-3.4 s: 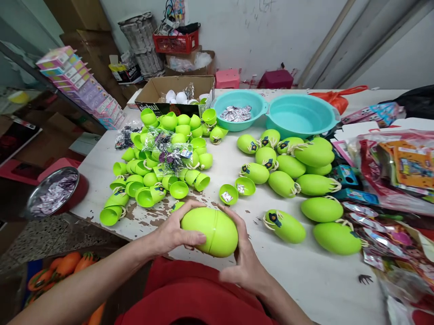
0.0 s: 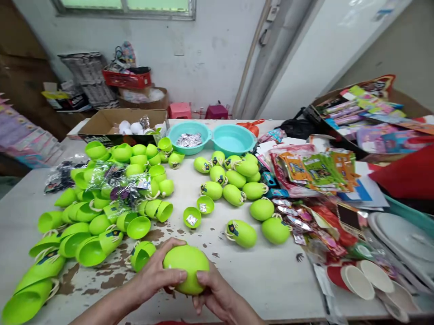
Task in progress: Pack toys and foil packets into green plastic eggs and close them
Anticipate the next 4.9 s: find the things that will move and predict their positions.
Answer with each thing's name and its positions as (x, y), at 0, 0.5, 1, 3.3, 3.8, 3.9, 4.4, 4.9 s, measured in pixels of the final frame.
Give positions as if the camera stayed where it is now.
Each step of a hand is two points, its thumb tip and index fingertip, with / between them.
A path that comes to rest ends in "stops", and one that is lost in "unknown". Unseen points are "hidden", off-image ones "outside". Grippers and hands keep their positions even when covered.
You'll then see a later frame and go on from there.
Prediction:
closed green plastic egg: (186, 269) (237, 208) (237, 212) stops
green egg half shell: (143, 256) (143, 256) (143, 256) (120, 254) (120, 259) stops
bunch of silver foil packets: hidden hidden hidden hidden hidden hidden (24, 274) (91, 295)
left hand: (183, 272)/(182, 247) (242, 210)/(230, 198) (207, 225)/(210, 215) (91, 267)/(92, 253) outside unknown
right hand: (196, 274)/(184, 257) (238, 234)/(263, 227) (233, 238)/(251, 223) unknown

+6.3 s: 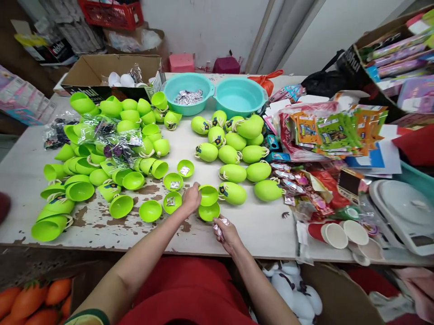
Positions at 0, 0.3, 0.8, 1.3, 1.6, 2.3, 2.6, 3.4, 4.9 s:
green egg half shell: (208, 195) (204, 191) (200, 184) stops
bunch of silver foil packets: (220, 229) (231, 236) (224, 231) (229, 228) (218, 221) (192, 220) (178, 225) (157, 204) (154, 219)
left hand: (199, 191)/(200, 187) (201, 187)/(195, 182) (219, 225)/(217, 223) (221, 223)/(218, 210) (206, 200)/(206, 200) (164, 207)/(169, 207) (141, 212)/(142, 206) (146, 203)/(149, 197) (129, 195)/(128, 199)
right hand: (213, 216)/(216, 215) (230, 216)/(228, 220) (227, 223)/(224, 220) (225, 216)/(225, 218) (216, 215)/(216, 213) (184, 218)/(186, 216) (168, 227)/(175, 224) (145, 204)/(155, 202) (145, 216)/(156, 215)

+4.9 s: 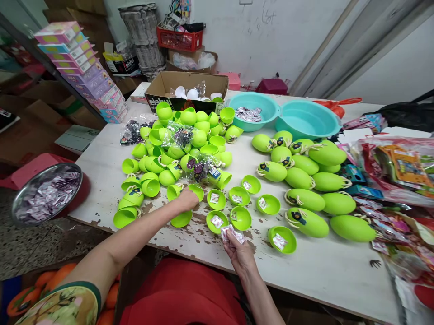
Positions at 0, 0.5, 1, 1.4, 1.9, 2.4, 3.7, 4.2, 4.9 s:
green egg half shell: (195, 192) (197, 201) stops
green egg half shell: (151, 187) (151, 187) (151, 187) (151, 187) (151, 186) (156, 185) hidden (254, 246) (254, 246)
green egg half shell: hidden hidden hidden hidden hidden hidden (147, 181) (186, 229) (199, 235)
bunch of silver foil packets: (233, 235) (217, 220) (209, 218) (216, 216) (214, 225) (220, 232) hidden (252, 251) (213, 240)
left hand: (193, 201)/(193, 205) (210, 218)/(210, 212) (205, 212)/(203, 219) (198, 196)/(198, 198) (149, 179)/(145, 174) (145, 182)/(148, 177) (153, 190)/(153, 186) (178, 239)/(179, 241) (167, 189)/(162, 174)
right hand: (227, 229)/(229, 230) (214, 217)/(216, 217) (212, 212)/(211, 213) (212, 213)/(214, 212) (212, 221)/(214, 221) (217, 229)/(219, 230) unknown

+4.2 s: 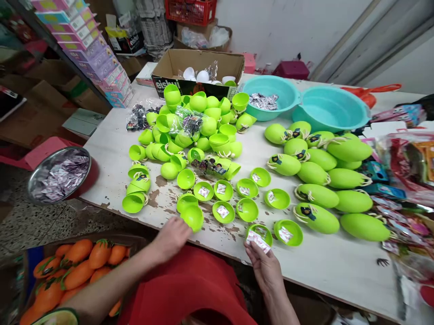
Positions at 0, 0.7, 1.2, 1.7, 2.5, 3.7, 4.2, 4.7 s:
green egg half shell: (192, 217) (232, 232) stops
green egg half shell: (170, 171) (168, 169) (187, 217) (240, 251) (233, 234) stops
bunch of silver foil packets: (258, 241) (219, 228) (233, 228) hidden hidden hidden hidden hidden
dark toy in clear plastic bag: (211, 167) (211, 167) (211, 167) (211, 167) (211, 167) (238, 208) (267, 237) (314, 279)
left hand: (184, 225)/(186, 227) (173, 177)/(169, 162) (186, 229)/(182, 201) (236, 266)/(234, 251) (223, 220)/(219, 204) (249, 201)/(239, 195) (292, 242)/(286, 247) (344, 285)/(332, 284)
right hand: (250, 239)/(253, 237) (212, 224)/(217, 226) (231, 225)/(230, 228) (250, 248)/(245, 244) (262, 250)/(259, 243) (257, 203)/(269, 197) unknown

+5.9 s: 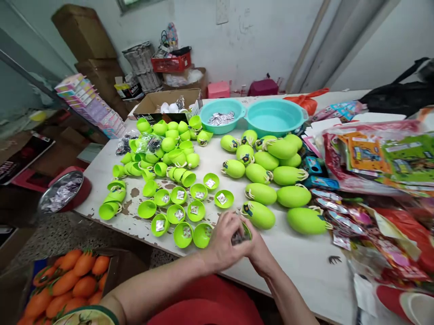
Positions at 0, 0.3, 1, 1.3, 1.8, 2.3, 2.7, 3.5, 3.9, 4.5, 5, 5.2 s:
green egg half shell: (243, 233) (224, 235) (214, 221) (216, 226) (206, 224) (203, 230) (214, 226) (221, 228) (217, 233) (221, 233) (222, 237) (228, 232)
dark toy in clear plastic bag: (239, 235) (222, 226) (215, 212) (218, 215) (208, 211) (211, 216) (213, 220) hidden hidden hidden hidden hidden
green egg top half with cord: hidden hidden (185, 172) (192, 168) (199, 176) (201, 206) (201, 207) (202, 215) (198, 220) (202, 222) (205, 227) (211, 223)
left hand: (252, 235)/(244, 236) (225, 213)/(227, 205) (193, 172)/(194, 169) (185, 164)/(188, 162) (186, 183)/(192, 164) (200, 217)/(210, 190) (201, 216)/(209, 194) (203, 221)/(210, 202) (201, 226)/(207, 207) (209, 216)/(206, 212) (214, 210)/(211, 214) (213, 206)/(210, 211)
right hand: (229, 240)/(232, 216) (213, 246)/(212, 210) (206, 212)/(213, 203) (209, 216)/(216, 208) (198, 217)/(204, 204) (195, 223)/(200, 206) (211, 223)/(210, 203) (202, 233)/(217, 203) (205, 229)/(212, 207) (203, 239)/(215, 215) (217, 223)/(217, 219) (223, 218)/(224, 215)

